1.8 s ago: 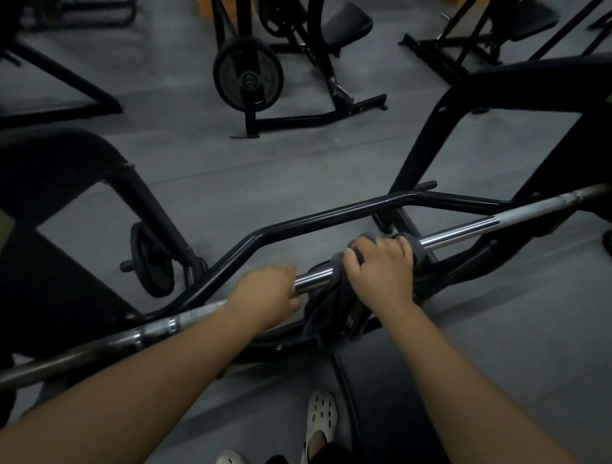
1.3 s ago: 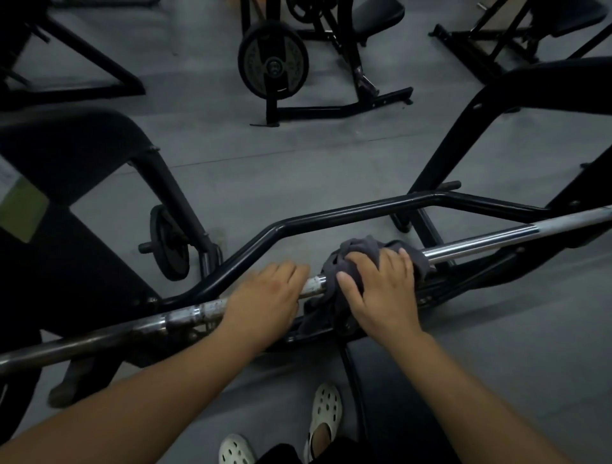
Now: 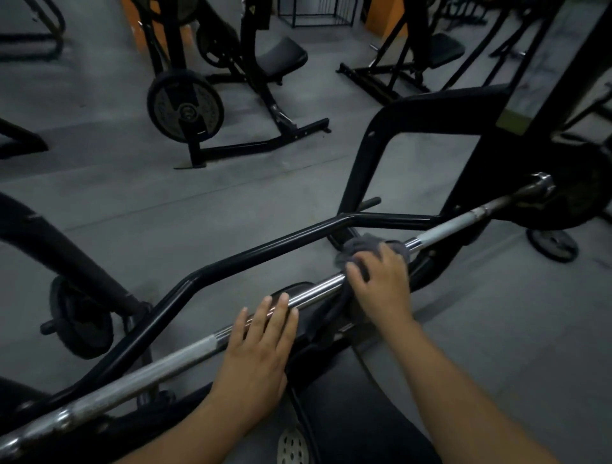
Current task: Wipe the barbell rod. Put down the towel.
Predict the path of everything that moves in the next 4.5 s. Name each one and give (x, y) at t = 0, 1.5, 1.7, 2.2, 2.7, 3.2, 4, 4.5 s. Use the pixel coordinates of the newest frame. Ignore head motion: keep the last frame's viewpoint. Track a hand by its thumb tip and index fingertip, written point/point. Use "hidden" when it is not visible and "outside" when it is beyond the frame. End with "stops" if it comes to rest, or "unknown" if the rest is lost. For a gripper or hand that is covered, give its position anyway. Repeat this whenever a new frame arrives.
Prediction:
dark gray towel: (361, 273) (474, 223) (481, 214) (481, 212) (432, 240) (216, 203) hidden hidden
left hand: (271, 389)/(284, 321) (413, 278)/(426, 236) (428, 264)/(444, 225) (440, 259)/(454, 221) (389, 269)/(404, 218) (14, 240)/outside unknown
right hand: (352, 267)/(357, 265) (482, 201)/(480, 199) (469, 211)/(464, 208) (483, 208)/(475, 204) (434, 226)/(432, 195) (184, 166)/(145, 71) unknown

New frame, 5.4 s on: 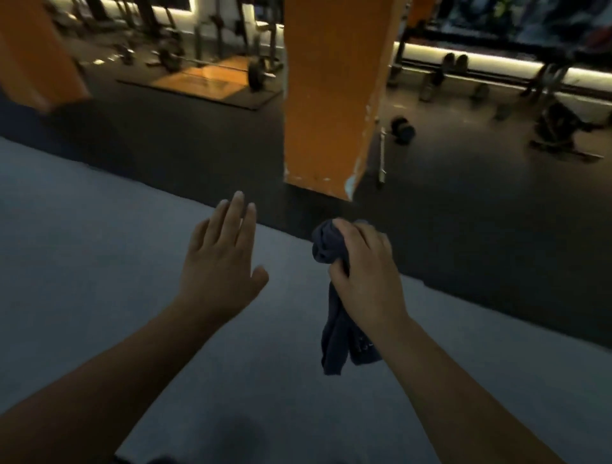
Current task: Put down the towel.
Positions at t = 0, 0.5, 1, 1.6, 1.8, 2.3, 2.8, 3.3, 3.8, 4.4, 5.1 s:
dark gray towel: (340, 292) (176, 157) (42, 95) outside outside outside outside outside outside outside outside
left hand: (267, 261)/(246, 198) (113, 166)/(72, 121) outside outside outside outside outside outside outside outside outside
right hand: (342, 260)/(338, 222) (166, 133)/(147, 107) (21, 70)/outside outside outside outside outside outside outside outside outside

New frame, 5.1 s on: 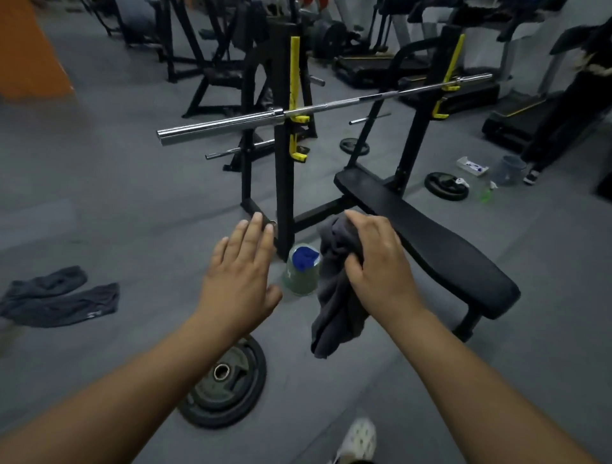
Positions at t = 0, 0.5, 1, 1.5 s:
dark gray towel: (338, 282) (329, 188) (306, 211) (301, 248)
left hand: (275, 284)/(265, 223) (301, 209)/(288, 181) (290, 218)/(278, 199) (296, 243)/(283, 228)
right hand: (355, 255)/(347, 214) (334, 185)/(328, 175) (312, 210)/(311, 204) (302, 260)/(298, 247)

